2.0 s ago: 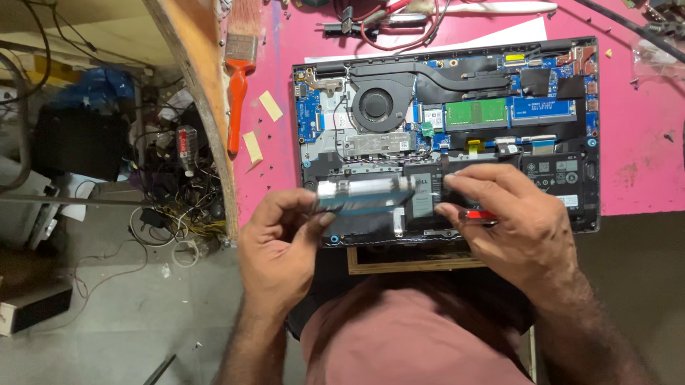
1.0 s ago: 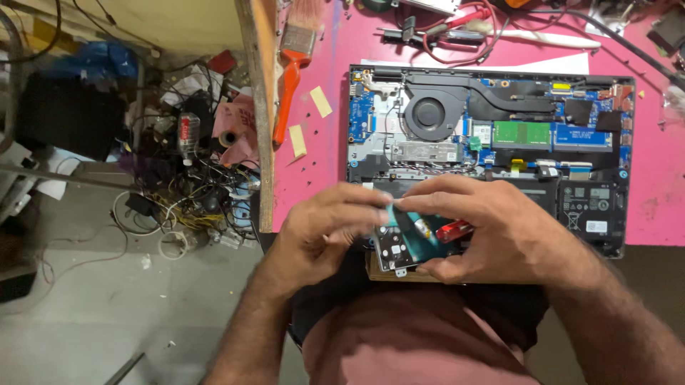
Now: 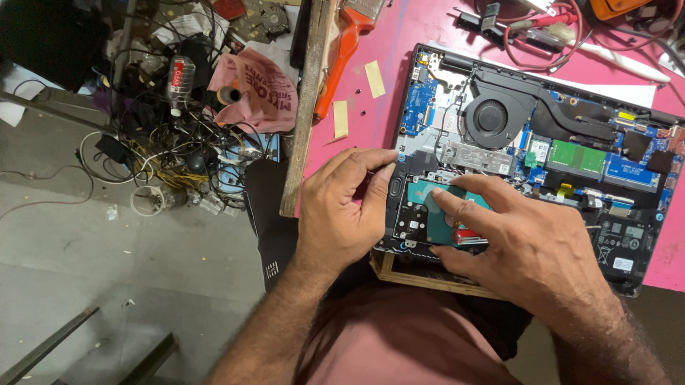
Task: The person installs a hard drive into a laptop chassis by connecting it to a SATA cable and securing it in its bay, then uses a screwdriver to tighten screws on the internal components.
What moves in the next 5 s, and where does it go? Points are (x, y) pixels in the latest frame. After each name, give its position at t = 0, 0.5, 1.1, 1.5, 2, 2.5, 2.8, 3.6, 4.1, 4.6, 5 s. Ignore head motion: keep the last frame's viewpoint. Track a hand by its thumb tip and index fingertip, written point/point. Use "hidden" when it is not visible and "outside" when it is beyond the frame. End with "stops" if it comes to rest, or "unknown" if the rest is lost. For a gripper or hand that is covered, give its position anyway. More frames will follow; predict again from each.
red-handled screwdriver: (468, 235) (470, 238) (465, 243) (461, 242) (458, 246) (458, 239) (572, 241) (499, 291) (485, 293) (479, 296) (486, 297)
left hand: (388, 167)/(391, 153) (389, 169)/(393, 155) (407, 185)/(397, 157) (421, 207)/(404, 162) (417, 206)/(405, 170) (414, 200)/(400, 171) (412, 199)/(399, 172) (407, 202)/(393, 174) (411, 204)/(395, 176) (412, 209)/(399, 175) (412, 210)/(399, 177)
right hand: (440, 255)/(435, 196) (441, 256)/(437, 197) (444, 257)/(438, 200) (443, 255)/(433, 198) (440, 258)/(433, 202) (434, 256)/(430, 198) (522, 232)/(537, 186) (465, 285)/(475, 230) (456, 281)/(475, 227) (449, 285)/(478, 228) (453, 286)/(480, 232)

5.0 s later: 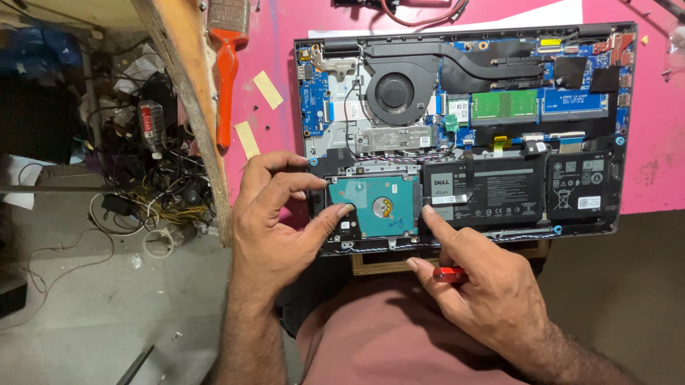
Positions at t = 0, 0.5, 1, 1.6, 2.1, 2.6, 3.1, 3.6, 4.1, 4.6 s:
red-handled screwdriver: (448, 275) (447, 265) (408, 228) (396, 217) (401, 212) (401, 210) (399, 211) (399, 211) (397, 213) (389, 222)
left hand: (346, 210)/(320, 183) (347, 208)/(321, 184) (351, 209)/(314, 190) (345, 208)/(306, 196) stops
right hand: (415, 270)/(429, 209) (416, 258)/(425, 207) (392, 248)/(363, 186) (387, 241)/(358, 184) (389, 240)/(364, 184) (390, 238)/(365, 184) (390, 236)/(364, 183) (388, 238)/(363, 181) (387, 235)/(362, 182) (376, 263)/(357, 186)

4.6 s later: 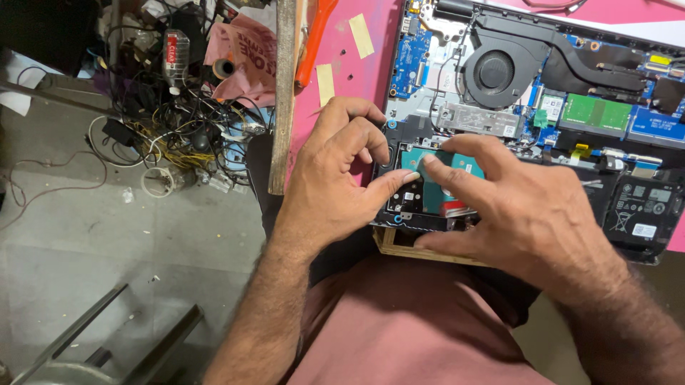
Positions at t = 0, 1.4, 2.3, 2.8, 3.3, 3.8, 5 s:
teal and silver hard drive in metal caddy: (437, 184) (436, 185) (435, 185) (435, 185) (439, 182) (446, 182) (455, 177)
red-handled screwdriver: (455, 206) (463, 215) (457, 219) (458, 230) (448, 241) (445, 286) (530, 260)
left hand: (410, 177)/(377, 161) (405, 172)/(379, 156) (408, 179)/(379, 159) (410, 176)/(394, 146) (408, 172)/(401, 151) (405, 170)/(395, 143) (448, 219)/(492, 163)
right hand: (428, 246)/(430, 163) (432, 224)/(432, 170) (433, 230)/(430, 171) (455, 233)/(435, 175) (429, 231)/(429, 186) (439, 270)/(437, 214) (504, 246)/(528, 212)

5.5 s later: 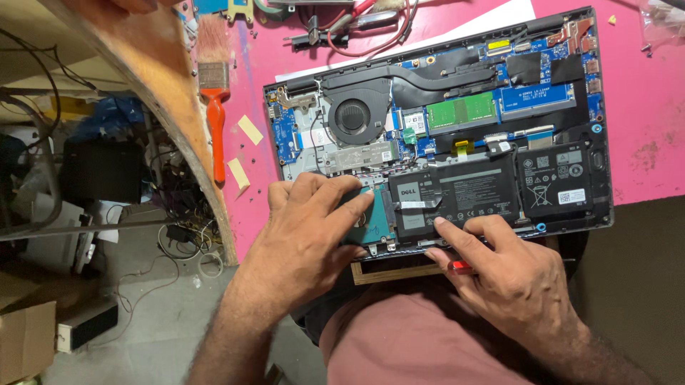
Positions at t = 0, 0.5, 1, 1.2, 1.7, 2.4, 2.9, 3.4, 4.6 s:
teal and silver hard drive in metal caddy: (354, 218) (359, 217) (361, 226) (364, 224) (362, 223) (377, 227) (376, 247) (351, 211) (348, 212)
red-handled screwdriver: (459, 266) (423, 184) (406, 169) (412, 176) (519, 277) (469, 268) (474, 246) (496, 220) (463, 227)
left hand: (359, 259)/(371, 197) (367, 258)/(373, 185) (369, 265)/(379, 192) (371, 263)/(378, 191) (368, 256)/(367, 185) (389, 266)/(386, 203) (372, 229)/(384, 228) (340, 223)/(346, 197) (339, 225)/(339, 192)
right hand: (433, 261)/(440, 222) (417, 188)/(416, 168) (405, 175)/(409, 162) (417, 171)/(412, 167) (494, 262)/(495, 240) (437, 256)/(449, 231) (443, 229)/(439, 201) (470, 208)/(456, 173) (444, 224)/(438, 204)

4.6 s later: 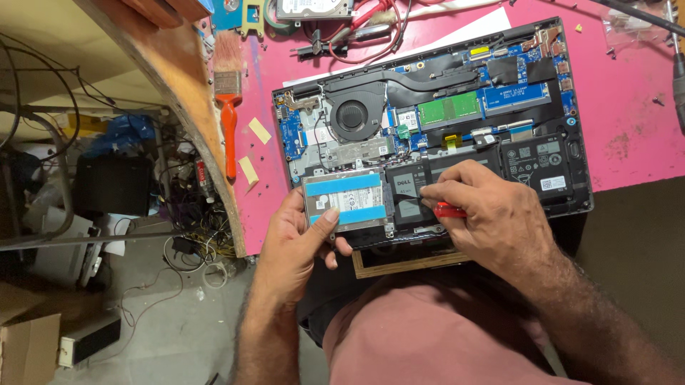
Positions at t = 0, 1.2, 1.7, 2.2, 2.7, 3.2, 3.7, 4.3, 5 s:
teal and silver hard drive in metal caddy: (345, 200) (345, 201) (344, 205) (344, 207) (337, 207) (336, 211) (343, 210) (353, 210) (346, 207)
red-handled screwdriver: (449, 211) (454, 209) (413, 232) (432, 228) (381, 222) (376, 216) (378, 218) (387, 216) (376, 219)
left hand: (335, 210)/(336, 183) (335, 211)/(337, 185) (336, 213)/(336, 186) (333, 216)/(334, 191) (324, 216)/(330, 196) (313, 218)/(294, 185) (312, 231)/(299, 214) (289, 228)/(280, 217) (359, 247)/(345, 172)
right hand: (432, 210)/(426, 190) (426, 210)/(432, 182) (388, 233)/(387, 190) (399, 226)/(406, 183) (371, 240)/(350, 180) (374, 240)/(347, 154) (378, 237)/(357, 156) (383, 238)/(369, 154) (378, 238)/(353, 146)

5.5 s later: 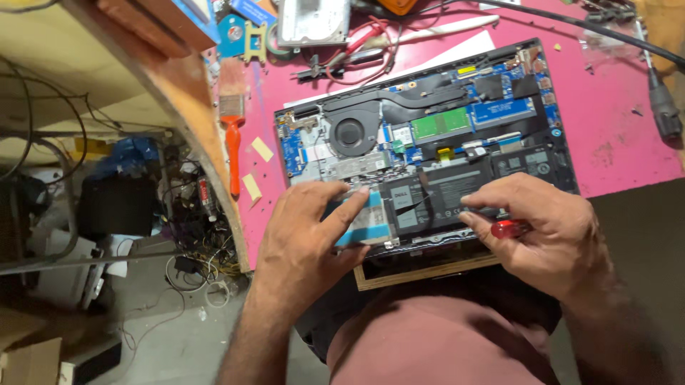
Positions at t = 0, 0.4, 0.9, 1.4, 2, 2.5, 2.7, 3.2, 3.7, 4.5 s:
teal and silver hard drive in metal caddy: (353, 219) (370, 229) (372, 234) (355, 213) (331, 218) (335, 226) (335, 226) (338, 221) (338, 220) (345, 222)
red-handled screwdriver: (507, 228) (445, 250) (455, 219) (484, 187) outside (598, 99) (594, 84) stops
left hand: (359, 249)/(364, 193) (378, 264)/(377, 208) (386, 242)/(382, 211) (366, 221)/(364, 213) (335, 217)/(331, 208) (340, 225)/(334, 212) (339, 223)/(332, 211) (351, 234)/(347, 215) (348, 228)/(342, 220) (358, 225)/(352, 222)
right hand: (466, 221)/(469, 198) (434, 237)/(411, 214) (433, 216)/(421, 199) (442, 197)/(439, 152) (665, 158)/outside (595, 113)/(606, 113) (586, 107)/(600, 101) (610, 123)/(634, 103) (410, 220)/(407, 179) (389, 224)/(412, 210)

